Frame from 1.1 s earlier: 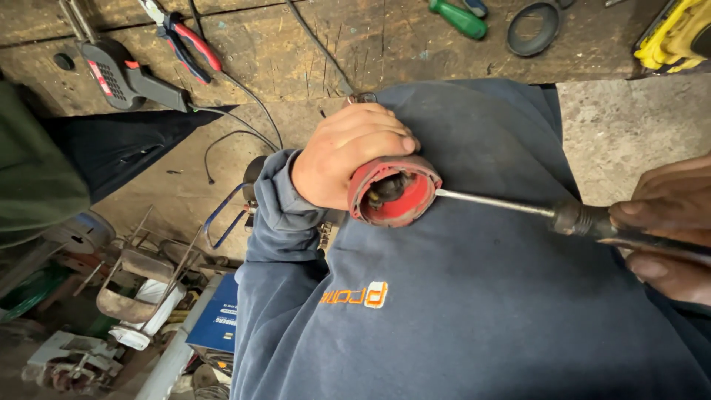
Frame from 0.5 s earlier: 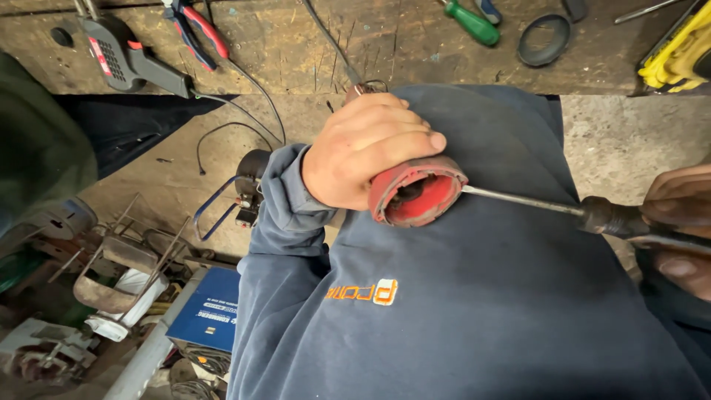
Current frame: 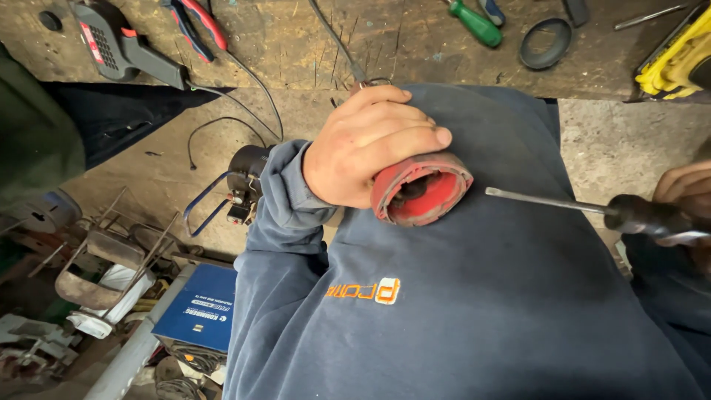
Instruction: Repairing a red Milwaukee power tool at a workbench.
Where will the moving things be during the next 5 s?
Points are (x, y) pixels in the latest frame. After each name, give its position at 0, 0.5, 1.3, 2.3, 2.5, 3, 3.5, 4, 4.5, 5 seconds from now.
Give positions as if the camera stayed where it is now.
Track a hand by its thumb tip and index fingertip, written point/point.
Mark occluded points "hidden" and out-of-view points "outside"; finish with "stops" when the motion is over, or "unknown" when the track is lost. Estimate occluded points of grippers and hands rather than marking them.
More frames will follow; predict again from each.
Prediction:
red power tool housing with cord: (411, 176) (382, 148) (368, 30) (418, 21) (423, 21) (405, 26) (364, 25) (360, 20) (370, 20) (391, 23)
black-handled flathead screwdriver: (627, 219) (661, 217) (455, 30) (475, 14) (485, 12) (459, 34) (505, 54) (495, 87) (491, 70) (476, 70)
left hand: (427, 180)/(443, 136) (405, 194)/(389, 89) outside (369, 0)/(391, 3) (370, 2)/(393, 2) (358, 10)/outside (329, 9)/(379, 8) (343, 4)/outside outside/(383, 4) (354, 3)/(376, 6)

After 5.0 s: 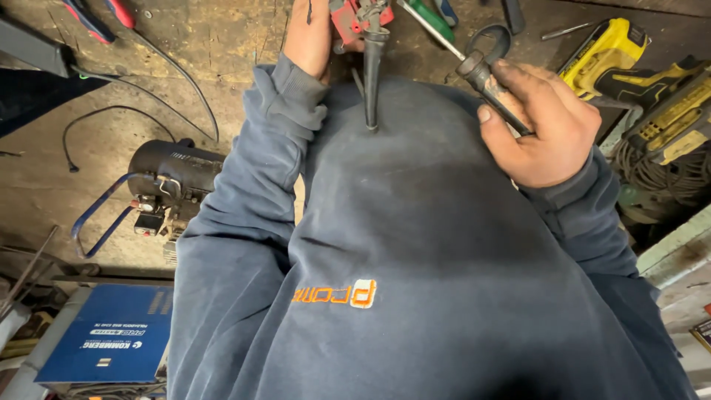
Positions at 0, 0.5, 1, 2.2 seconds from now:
red power tool housing with cord: (358, 13) (371, 18) (382, 24) (459, 176)
black-handled flathead screwdriver: (472, 68) (474, 70) (485, 82) (540, 33)
left hand: outside outside outside (417, 204)/(443, 224)
right hand: (488, 106)/(507, 70) (491, 107)/(510, 74) (497, 116)/(515, 85) (559, 80)/(551, 33)

